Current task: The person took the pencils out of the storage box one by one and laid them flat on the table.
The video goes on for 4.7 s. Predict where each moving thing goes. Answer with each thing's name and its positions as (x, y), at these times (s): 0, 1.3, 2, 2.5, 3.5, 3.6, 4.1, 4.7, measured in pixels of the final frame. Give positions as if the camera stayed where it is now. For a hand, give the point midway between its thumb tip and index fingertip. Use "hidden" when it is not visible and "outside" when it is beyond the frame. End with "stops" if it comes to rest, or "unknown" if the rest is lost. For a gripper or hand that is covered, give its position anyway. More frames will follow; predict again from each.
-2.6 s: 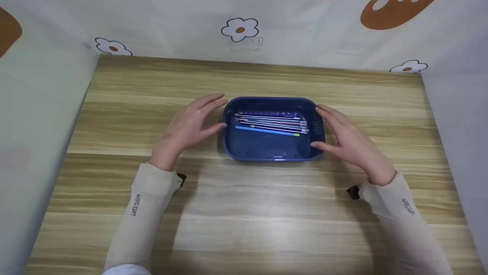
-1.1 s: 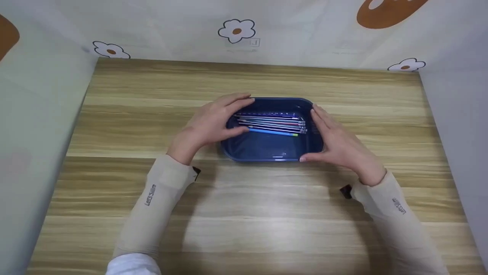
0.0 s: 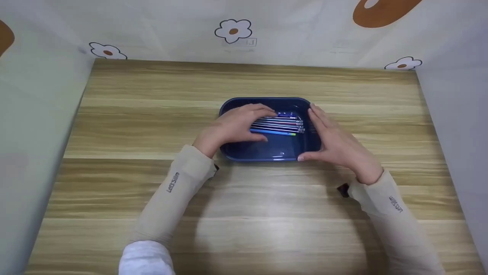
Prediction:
light blue pencil with green end: (264, 131) (263, 141) (265, 141) (265, 137) (260, 129) (257, 127) (233, 119) (206, 114)
left hand: (269, 130) (267, 145) (268, 144) (269, 140) (264, 132) (260, 130) (238, 122) (213, 118)

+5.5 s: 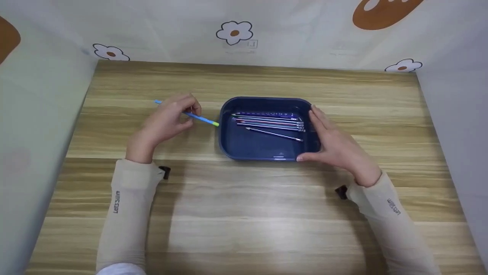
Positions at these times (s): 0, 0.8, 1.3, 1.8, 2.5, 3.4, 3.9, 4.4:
left hand: (192, 120) (186, 121) (186, 123) (186, 124) (194, 122) (213, 120) (223, 122) (230, 123)

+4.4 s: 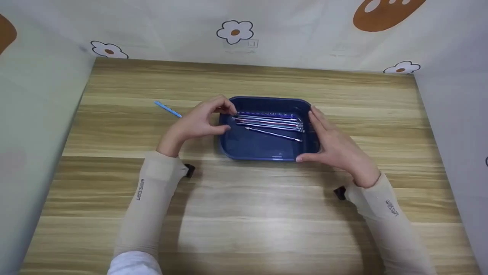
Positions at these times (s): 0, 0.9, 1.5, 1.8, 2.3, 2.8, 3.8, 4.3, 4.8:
left hand: (229, 123) (241, 125) (253, 128) (258, 131) (266, 136) (264, 138) (258, 138) (257, 134) (251, 127)

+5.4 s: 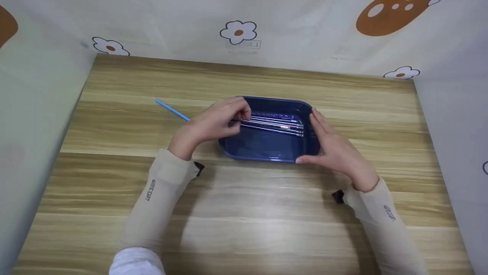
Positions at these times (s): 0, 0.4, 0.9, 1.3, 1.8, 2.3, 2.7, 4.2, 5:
dark striped pencil with eraser: (254, 123) (235, 119) (204, 121) (181, 125) (175, 130) (175, 132) (175, 129) stops
left hand: (239, 122) (221, 119) (191, 122) (167, 125) (158, 129) (161, 130) (164, 128) (180, 120) (199, 111)

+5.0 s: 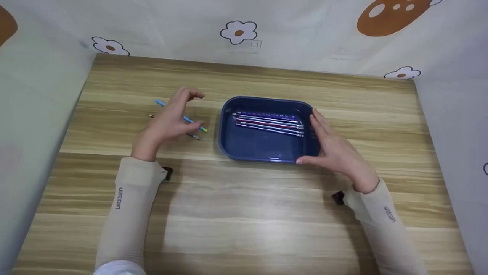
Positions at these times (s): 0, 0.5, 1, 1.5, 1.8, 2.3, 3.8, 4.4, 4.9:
dark striped pencil with eraser: (269, 130) (269, 130) (269, 130) (269, 130) (269, 130) (269, 130) (269, 130) (267, 135) (267, 140)
left hand: (199, 112) (213, 112) (225, 116) (236, 119) (242, 121) (252, 126) (266, 140) (260, 139) (258, 140)

